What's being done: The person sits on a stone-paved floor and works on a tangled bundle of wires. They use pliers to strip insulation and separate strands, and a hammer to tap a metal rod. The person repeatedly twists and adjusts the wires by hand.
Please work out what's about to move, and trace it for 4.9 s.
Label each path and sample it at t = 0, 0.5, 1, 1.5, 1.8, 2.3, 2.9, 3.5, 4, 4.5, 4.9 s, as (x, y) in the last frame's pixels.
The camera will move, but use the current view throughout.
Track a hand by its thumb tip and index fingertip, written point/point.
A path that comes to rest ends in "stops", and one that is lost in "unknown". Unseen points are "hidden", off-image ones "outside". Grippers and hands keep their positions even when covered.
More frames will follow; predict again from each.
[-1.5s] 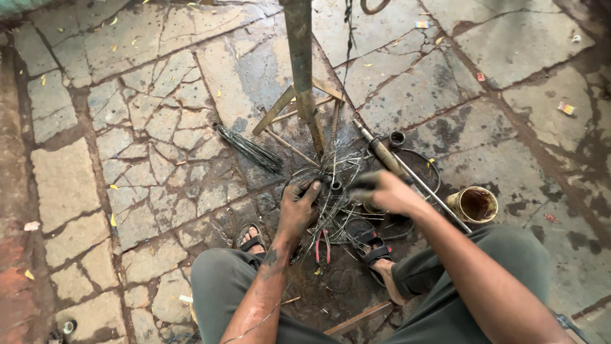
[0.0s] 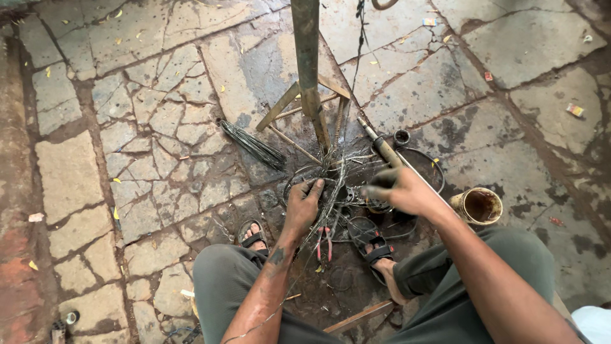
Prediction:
left hand: (320, 180)/(324, 194) (340, 194)/(336, 201) (336, 193)/(337, 198) (330, 186)/(332, 190) (330, 187)/(329, 196) (339, 195)/(337, 200) (335, 192)/(334, 200) (332, 190)/(331, 193) (327, 185)/(323, 192) stops
right hand: (365, 189)/(377, 162) (364, 178)/(368, 173) (361, 181)/(364, 175) (366, 215)/(369, 205) (366, 218)/(370, 213) (366, 182)/(370, 178) (364, 190)/(366, 189) (360, 195)/(363, 190) (361, 199)/(361, 196) (353, 205)/(355, 201) (351, 202)/(351, 185)

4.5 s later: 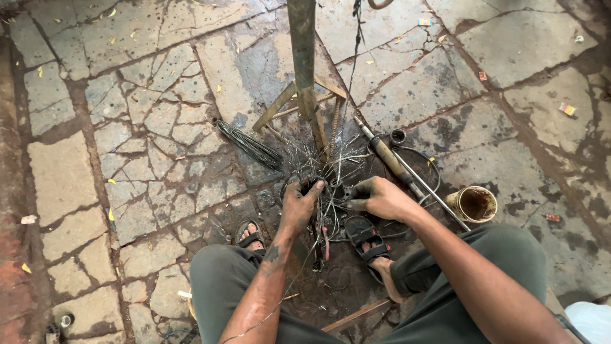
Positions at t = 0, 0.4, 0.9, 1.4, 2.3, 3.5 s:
tangled bundle of wires: (319, 191) (318, 190) (319, 188) (320, 186) (267, 201) (276, 210)
left hand: (322, 183)/(322, 188) (321, 182)/(320, 188) (322, 182)/(317, 177) (329, 180)/(318, 191) (234, 160)/(251, 182) (228, 177)/(247, 197)
right hand: (349, 204)/(352, 200) (347, 201)/(347, 184) (347, 192)/(351, 168) (351, 178)/(364, 156) (314, 235)/(316, 218) (308, 241)/(319, 239)

